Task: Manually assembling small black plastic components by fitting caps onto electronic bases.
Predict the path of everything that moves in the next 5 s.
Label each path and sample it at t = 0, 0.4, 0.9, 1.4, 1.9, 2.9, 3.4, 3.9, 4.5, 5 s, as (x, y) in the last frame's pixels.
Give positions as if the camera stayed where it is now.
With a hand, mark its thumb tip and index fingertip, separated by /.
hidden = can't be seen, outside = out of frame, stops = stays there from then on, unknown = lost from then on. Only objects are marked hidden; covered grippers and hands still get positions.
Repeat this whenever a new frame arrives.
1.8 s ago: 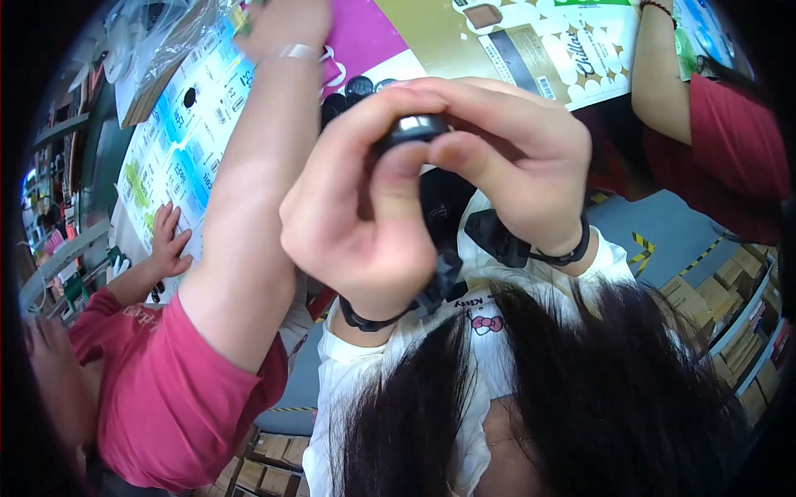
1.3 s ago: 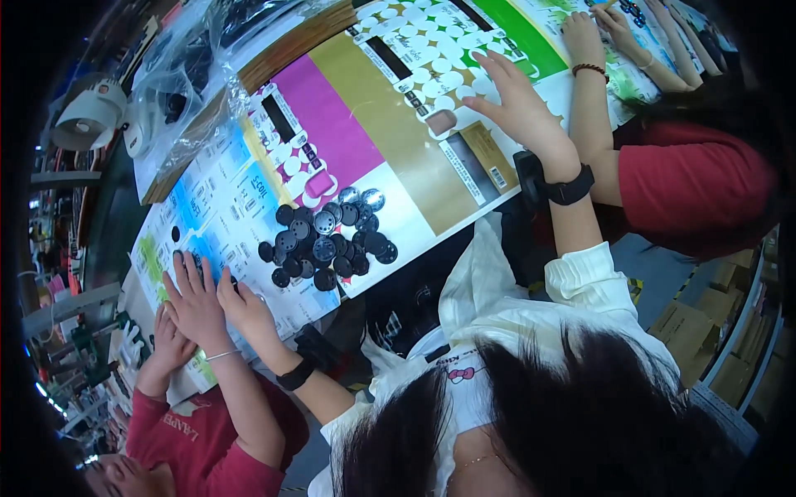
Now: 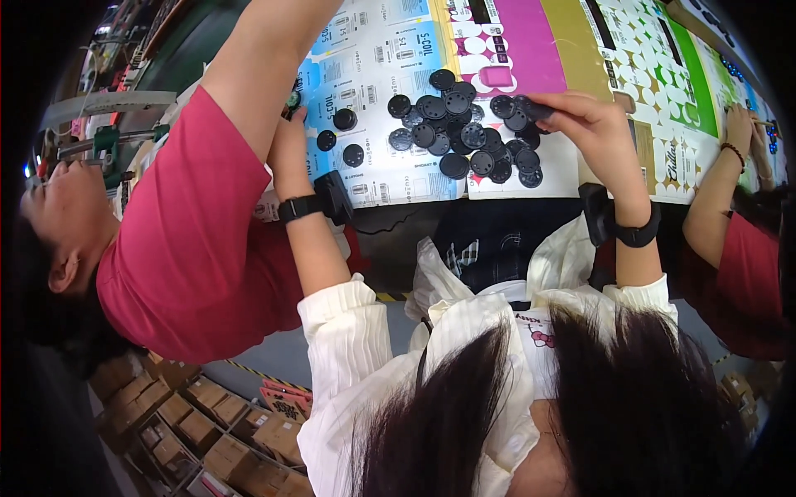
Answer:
round black electronic base: (290, 109) (294, 121) (489, 127) (527, 146) (531, 165) (532, 161) (506, 160) (355, 81) stops
round black plastic cap: (536, 109) (562, 107) (544, 148) (551, 153) (563, 162) (533, 166) (506, 169) (355, 76) stops
round black electronic base: hidden hidden (305, 139) (305, 139) (305, 139) (305, 139) (305, 139) (305, 139) (277, 133) (315, 116)
round black plastic cap: hidden hidden hidden hidden hidden hidden hidden hidden (480, 157) (544, 109)
left hand: (302, 109)/(285, 107) (311, 117)/(301, 108) (496, 132)/(489, 98) (530, 153)/(523, 108) (522, 183)/(517, 112) (513, 177)/(524, 122) (492, 162)/(506, 140) (357, 83)/(362, 61) (292, 126)/(275, 113) (329, 129)/(311, 97)
right hand: (546, 119)/(534, 103) (571, 113)/(564, 81) (561, 148)/(554, 116) (562, 163)/(563, 118) (571, 187)/(576, 119) (570, 203)/(570, 152) (520, 182)/(508, 139) (540, 143)/(535, 114) (501, 163)/(488, 153) (556, 117)/(548, 88)

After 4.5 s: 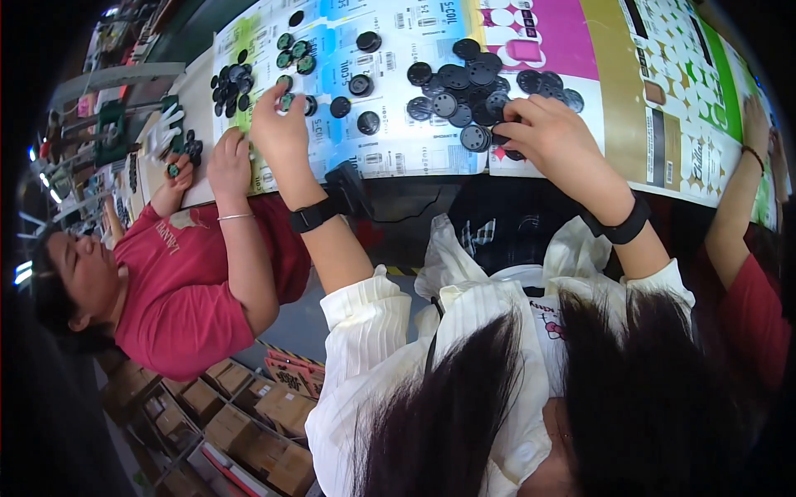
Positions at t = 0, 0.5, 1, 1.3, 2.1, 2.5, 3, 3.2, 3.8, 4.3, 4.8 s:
round black electronic base: (285, 102) (324, 82) (598, 133) (605, 138) (609, 143) (597, 139) (600, 149) (604, 135) (583, 140) (596, 119) (590, 131)
round black plastic cap: (501, 133) (575, 85) (600, 136) (610, 141) (616, 152) (629, 160) (629, 173) (679, 153) (625, 158) (594, 121) (621, 146)
left hand: (302, 95)/(284, 81) (340, 95)/(321, 62) (588, 158)/(594, 100) (593, 160)/(583, 86) (605, 181)/(600, 93) (602, 171)/(584, 89) (600, 162)/(585, 92) (577, 113)/(585, 73) (562, 130)/(591, 103) (567, 102)/(575, 73) (557, 126)/(577, 96)
right hand: (522, 141)/(510, 129) (588, 95)/(580, 64) (601, 163)/(610, 104) (598, 171)/(619, 106) (620, 177)/(624, 107) (628, 187)/(654, 117) (631, 205)/(657, 129) (643, 180)/(679, 119) (611, 194)/(635, 128) (584, 136)/(612, 111) (603, 162)/(638, 142)

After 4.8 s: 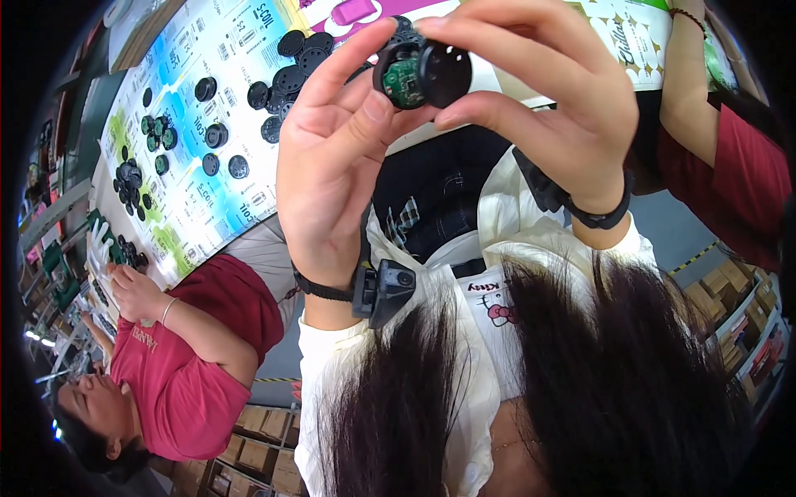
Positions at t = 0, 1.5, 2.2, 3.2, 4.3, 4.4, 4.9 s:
round black electronic base: (404, 75) (407, 102) (415, 125) (208, 156) (199, 163) stops
round black plastic cap: (445, 73) (434, 108) (419, 140) (205, 154) (197, 163) stops
round black electronic base: hidden hidden hidden hidden (305, 27) (261, 11) outside
round black plastic cap: hidden hidden hidden (295, 59) (342, 17) (347, 18) outside
left hand: (358, 94)/(392, 35) (411, 138)/(382, 49) (398, 137)/(386, 86) (203, 164)/(182, 154) (350, 60)/(345, 37) (336, 21)/(341, 2) (401, 24)/outside
right hand: (443, 105)/(455, 55) (531, 145)/(513, 70) (428, 166)/(394, 84) (322, 59)/(309, 44) (419, 39)/(385, 1) (420, 42)/outside (459, 43)/outside

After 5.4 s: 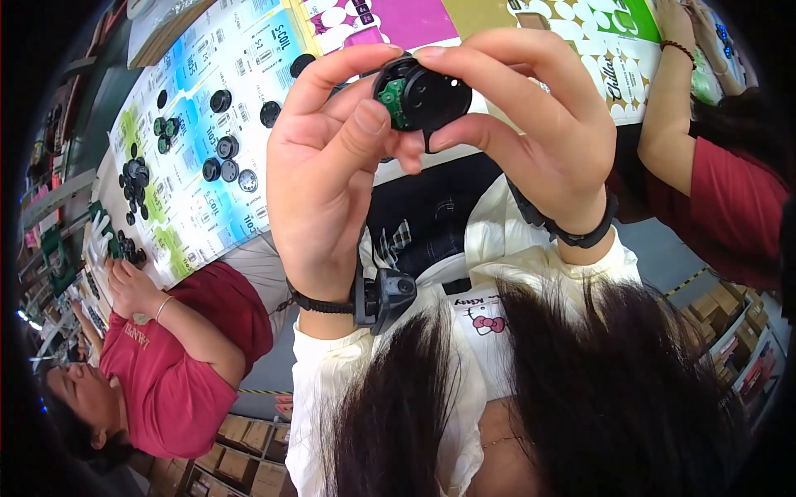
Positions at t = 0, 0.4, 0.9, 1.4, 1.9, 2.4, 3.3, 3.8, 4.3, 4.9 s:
round black electronic base: (400, 94) (410, 106) (408, 110) (394, 121) (200, 103) stops
round black plastic cap: (437, 98) (440, 116) (433, 112) (395, 134) (197, 101) (204, 103) stops
round black electronic base: hidden hidden hidden hidden outside outside (445, 39) (435, 72) (426, 97) (427, 105)
round black plastic cap: hidden hidden hidden hidden (307, 67) outside (489, 39) (488, 52) (453, 109) (449, 117)
left hand: (384, 108)/(385, 51) (404, 130)/(409, 50) (408, 131)/(410, 62) (392, 129)/(388, 102) (202, 111)/(195, 92) outside (471, 35)/outside (430, 95)/(432, 23) (431, 148)/(430, 54) (434, 144)/(433, 66)
right hand: (447, 135)/(436, 54) (443, 173)/(436, 65) (444, 162)/(440, 75) (416, 147)/(401, 103) (309, 68)/(300, 49) outside (517, 57)/outside (483, 93)/(478, 6) (471, 158)/(449, 68) (468, 149)/(452, 71)

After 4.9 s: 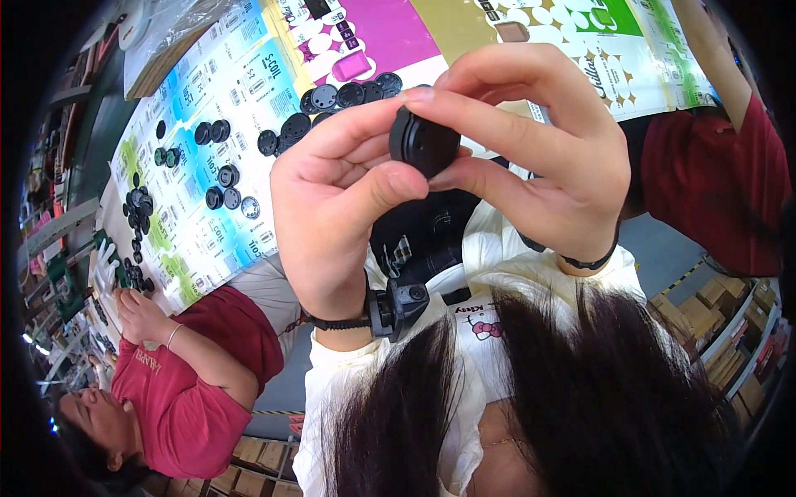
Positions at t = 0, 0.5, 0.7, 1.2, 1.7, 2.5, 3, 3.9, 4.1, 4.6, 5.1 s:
round black electronic base: (405, 137) (396, 149) (395, 155) (393, 177) (398, 189) (408, 185) (401, 175) hidden hidden (247, 78) (247, 78)
round black plastic cap: (430, 142) (404, 163) (404, 170) (405, 190) (425, 199) (434, 194) (419, 185) hidden hidden (244, 76) (244, 76)
round black plastic cap: hidden hidden hidden hidden hidden hidden hidden (361, 91) (336, 81) (470, 1) (526, 12)
left hand: (415, 172)/(413, 93) (399, 165)/(394, 122) (386, 173)/(391, 122) (392, 198)/(383, 131) (379, 222)/(396, 131) (396, 222)/(401, 122) (418, 191)/(407, 125) (247, 83)/(246, 61) (264, 66)/(262, 43) outside outside
right hand: (452, 169)/(428, 101) (429, 189)/(415, 120) (426, 197)/(414, 114) (429, 213)/(408, 141) (448, 230)/(433, 150) (454, 231)/(441, 147) (446, 192)/(431, 136) (361, 86)/(350, 71) (354, 96)/(336, 82) (472, 12)/outside (528, 25)/outside

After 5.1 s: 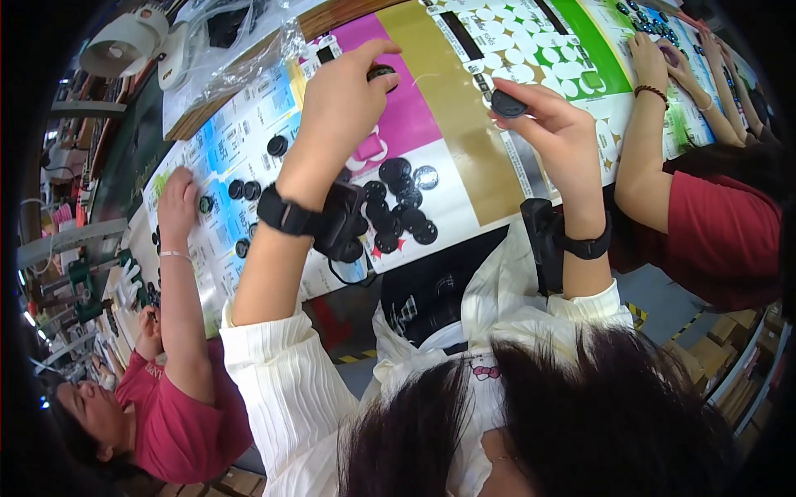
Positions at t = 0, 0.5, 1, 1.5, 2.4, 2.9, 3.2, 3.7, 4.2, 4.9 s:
round black electronic base: (382, 78) (376, 187) (382, 223) (380, 246) (377, 253) (386, 255) (386, 243) (395, 230) (236, 145) (241, 156)
round black plastic cap: (507, 103) (456, 118) (410, 201) (405, 230) (399, 247) (407, 250) (405, 243) (399, 237) (234, 141) (238, 155)
round black electronic base: hidden hidden hidden hidden hidden hidden hidden (497, 46) (505, 25) (359, 160)
left hand: (390, 76)/(389, 69) (387, 177)/(388, 154) (400, 206)/(378, 178) (372, 233)/(377, 192) (382, 273)/(396, 187) (393, 271)/(396, 186) (394, 259)/(394, 193) (405, 223)/(401, 200) (239, 146)/(243, 126) (336, 144)/(325, 125)
right hand: (509, 115)/(495, 89) (474, 116)/(463, 100) (431, 192)/(423, 158) (421, 238)/(394, 198) (426, 259)/(405, 210) (432, 264)/(418, 213) (431, 251)/(417, 207) (415, 225)/(396, 199) (503, 38)/(508, 10) (386, 170)/(387, 151)

